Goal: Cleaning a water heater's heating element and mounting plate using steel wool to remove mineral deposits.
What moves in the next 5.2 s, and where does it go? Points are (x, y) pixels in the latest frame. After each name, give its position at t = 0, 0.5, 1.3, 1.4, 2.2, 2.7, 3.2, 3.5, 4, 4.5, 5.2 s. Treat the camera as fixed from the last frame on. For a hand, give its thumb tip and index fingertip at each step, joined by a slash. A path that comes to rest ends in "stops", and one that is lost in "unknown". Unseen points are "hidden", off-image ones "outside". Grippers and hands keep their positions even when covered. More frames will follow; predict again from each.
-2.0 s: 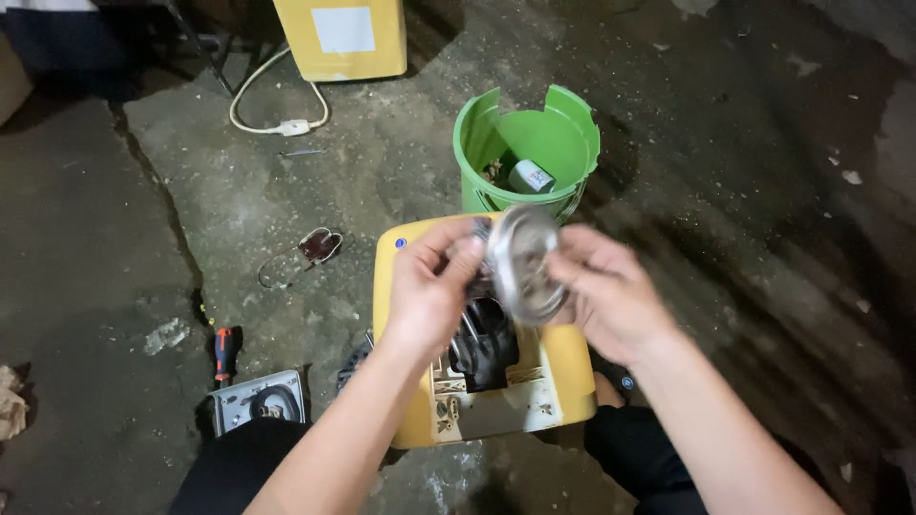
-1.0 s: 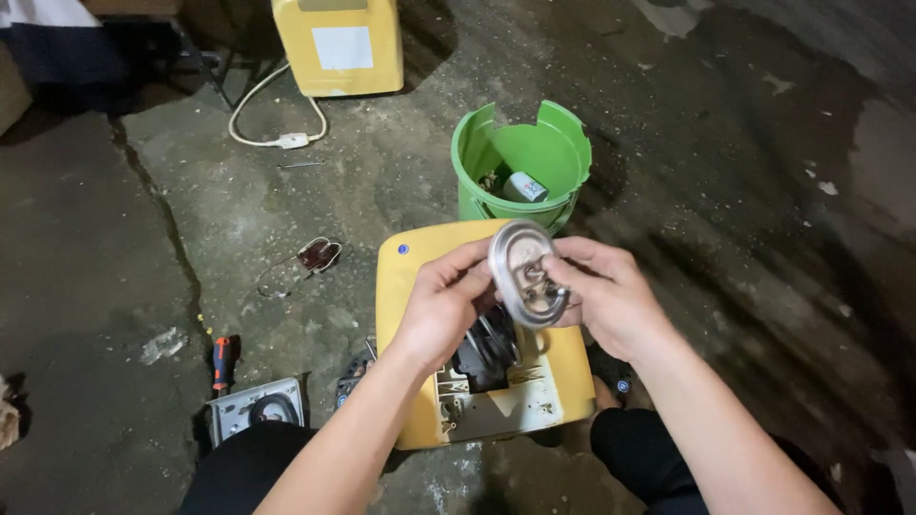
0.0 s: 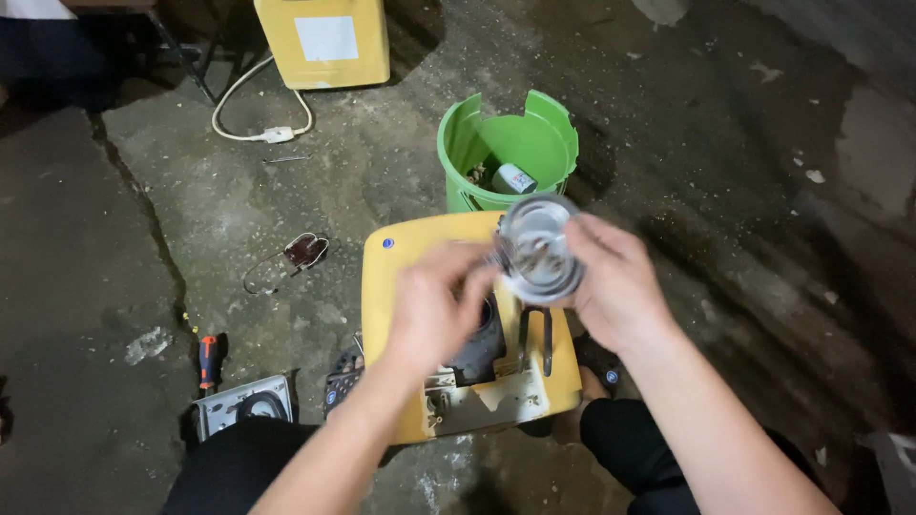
heating element with oval metal mounting plate: (541, 249) (541, 261) (525, 278) (531, 265) (521, 278) (531, 267) (569, 228) (533, 230) (546, 285) (546, 264) (540, 232)
small wad of steel wool: (497, 257) (496, 247) (492, 237) (498, 249) (493, 235) (511, 280) (492, 253) (496, 255) (502, 259) (508, 263) (508, 265)
left hand: (494, 261)/(492, 244) (493, 263)/(496, 246) (486, 255)/(488, 240) (494, 266)/(498, 254) (485, 255)/(494, 245) (498, 273)/(517, 267) (482, 266)/(487, 253) (509, 258)/(504, 244) (494, 259)/(491, 266) (495, 271)/(508, 258) (493, 266)/(496, 252)
right hand: (566, 221)/(546, 218) (561, 226)/(548, 225) (551, 239)/(545, 237) (561, 230)/(556, 229) (539, 246)/(535, 240) (551, 243)/(543, 238) (597, 211)/(579, 211) (559, 220)/(554, 213) (564, 265)/(546, 257) (555, 253)/(551, 241) (549, 234)/(557, 221)

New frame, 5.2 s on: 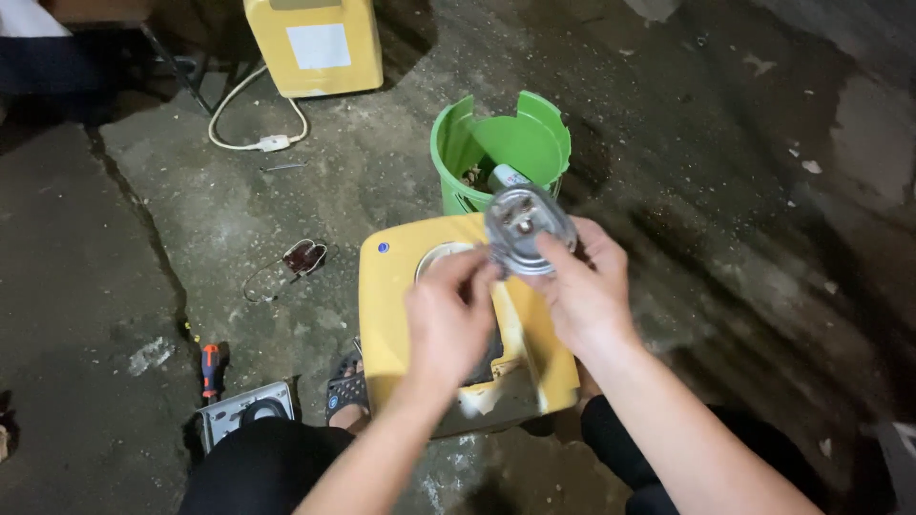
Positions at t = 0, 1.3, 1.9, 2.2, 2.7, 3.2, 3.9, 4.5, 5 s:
heating element with oval metal mounting plate: (528, 229) (514, 245) (514, 238) (533, 241) (530, 234) (536, 229) (532, 238) (532, 226) (533, 233)
small wad of steel wool: (497, 262) (472, 235) (488, 235) (496, 235) hidden hidden (478, 222) (476, 224) (482, 231)
left hand: (482, 263)/(485, 249) (478, 251)/(482, 236) (509, 265)/(522, 254) (502, 262)/(508, 253) (503, 256)/(505, 246) (504, 259)/(508, 251) (479, 237)/(478, 226) (473, 239)/(473, 227) (478, 245)/(479, 231)
right hand: (537, 230)/(545, 217) (546, 240)/(538, 241) (540, 243)/(537, 225) (566, 242)/(558, 227) (565, 237)/(560, 222) (574, 235)/(565, 219) (575, 239)/(562, 224) (583, 230)/(563, 215) (580, 233)/(565, 220)

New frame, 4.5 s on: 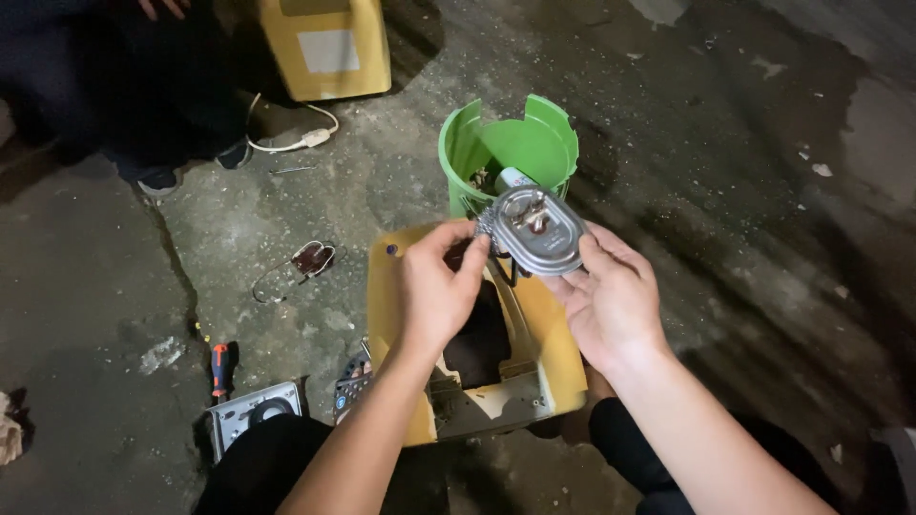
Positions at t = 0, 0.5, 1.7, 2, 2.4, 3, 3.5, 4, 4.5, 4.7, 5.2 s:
heating element with oval metal mounting plate: (540, 229) (541, 236) (539, 236) (538, 238) (537, 239) (532, 257) (545, 231) (534, 237) (557, 228) (547, 240) (529, 264)
small wad of steel wool: (484, 227) (489, 235) (530, 264) (539, 262) (514, 244) (476, 222) (495, 233) (525, 244) (513, 248) (471, 224) (479, 234)
left hand: (480, 243)/(480, 231) (485, 249)/(486, 234) (520, 274)/(526, 259) (526, 277)/(534, 257) (492, 257)/(502, 240) (467, 238)/(471, 221) (485, 251)/(490, 238) (522, 269)/(523, 253) (495, 265)/(502, 249) (460, 241)/(469, 221) (481, 264)/(492, 248)
right hand: (591, 233)/(571, 218) (589, 236)/(572, 223) (579, 238)/(568, 221) (579, 237)/(568, 219) (580, 237)/(567, 222) (588, 234)/(565, 225) (603, 224)/(582, 212) (579, 234)/(567, 219) (607, 226)/(591, 211) (600, 229)/(579, 218) (576, 241)/(554, 231)

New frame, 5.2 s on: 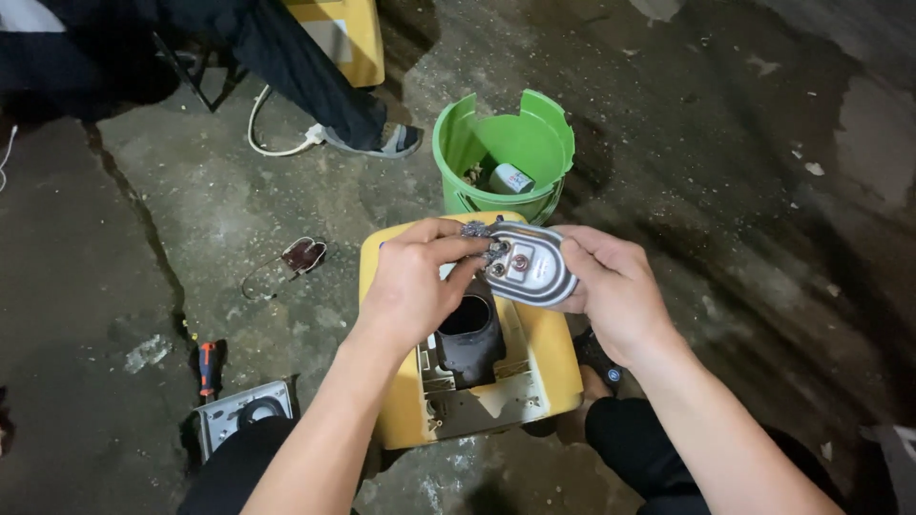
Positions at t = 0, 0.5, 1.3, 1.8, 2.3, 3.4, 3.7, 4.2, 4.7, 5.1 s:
heating element with oval metal mounting plate: (527, 263) (535, 264) (536, 251) (533, 255) (526, 258) (528, 260) (552, 241) (550, 236) (546, 244) (548, 247)
small wad of steel wool: (477, 233) (494, 243) (488, 241) (503, 261) (412, 225) (493, 238) (514, 241) (509, 260) (491, 248) (476, 238)
left hand: (478, 264)/(489, 247) (483, 263)/(500, 260) (485, 257)/(485, 251) (506, 281)/(509, 273) (429, 220)/(426, 199) (522, 291)/(519, 292) (507, 262)/(506, 249) (517, 266)/(520, 260) (520, 279)/(525, 276) (505, 276)/(519, 276)
right hand: (574, 241)/(552, 230) (577, 240)/(556, 232) (589, 232)/(565, 221) (584, 244)/(568, 232) (584, 243)/(561, 229) (570, 248)/(553, 233) (607, 234)/(586, 222) (606, 235)/(587, 218) (600, 242)/(582, 229) (603, 241)/(582, 230)

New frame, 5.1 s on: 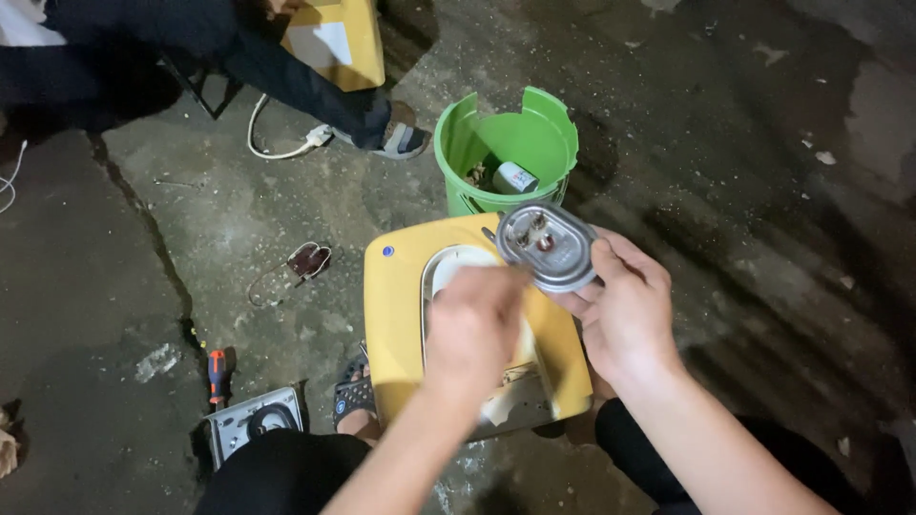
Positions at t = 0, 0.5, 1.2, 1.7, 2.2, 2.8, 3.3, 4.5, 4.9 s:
heating element with oval metal mounting plate: (548, 246) (550, 245) (537, 274) (527, 279) (519, 285) (532, 290) (554, 274) (547, 257) (541, 254)
small wad of steel wool: (475, 239) (457, 228) (491, 255) (481, 258) (507, 260) (438, 221) (490, 280) (475, 255) (530, 305)
left hand: (505, 277)/(519, 277) (453, 229)/(456, 222) (494, 272)/(489, 249) (484, 280)/(478, 249) (505, 268)/(510, 246) (455, 241)/(449, 219) (487, 283)/(489, 273) (485, 270)/(473, 261) (523, 304)/(510, 297)
right hand: (604, 240)/(583, 229) (613, 233)/(587, 220) (585, 248)/(559, 241) (573, 253)/(547, 244) (562, 253)/(542, 247) (571, 256)/(546, 253) (605, 241)/(578, 234) (607, 245)/(586, 232) (589, 262)/(572, 238)

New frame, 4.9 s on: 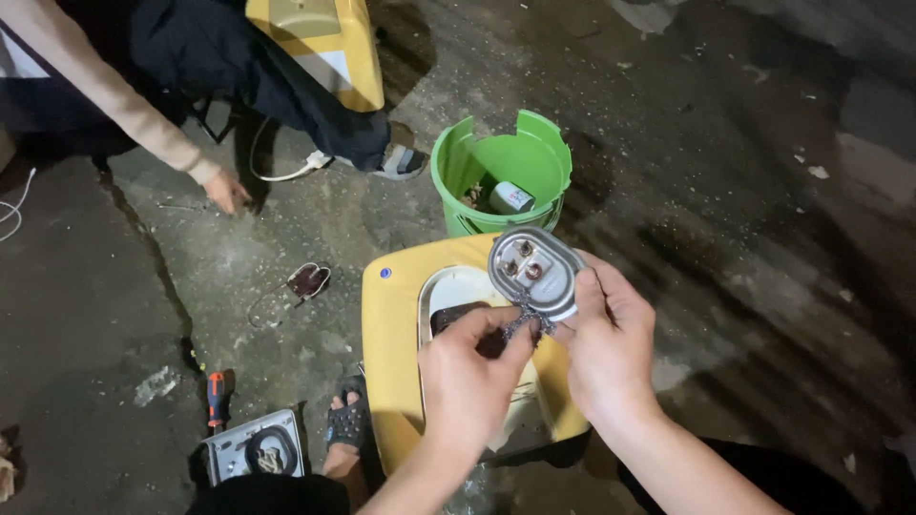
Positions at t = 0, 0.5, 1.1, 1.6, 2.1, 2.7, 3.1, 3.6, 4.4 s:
heating element with oval metal mounting plate: (537, 272) (533, 269) (521, 281) (522, 279) (517, 318) (508, 294) (522, 281) (538, 278) (537, 276)
small wad of steel wool: (527, 323) (520, 308) (505, 298) (460, 278) (475, 280) (493, 282) (507, 284) (479, 266) (478, 268)
left hand: (519, 323)/(507, 315) (507, 315)/(506, 301) (505, 307)/(500, 293) (462, 285)/(462, 277) (495, 280)/(490, 287) (510, 293)/(504, 290) (496, 289)/(492, 283) (463, 264)/(470, 254) (458, 262)/(470, 261)
right hand: (584, 279)/(567, 255) (575, 281)/(561, 255) (554, 293)/(543, 266) (568, 277)/(554, 260) (524, 295)/(513, 285) (543, 287)/(527, 274) (565, 271)/(549, 259) (591, 258)/(566, 252) (592, 250)/(567, 242)

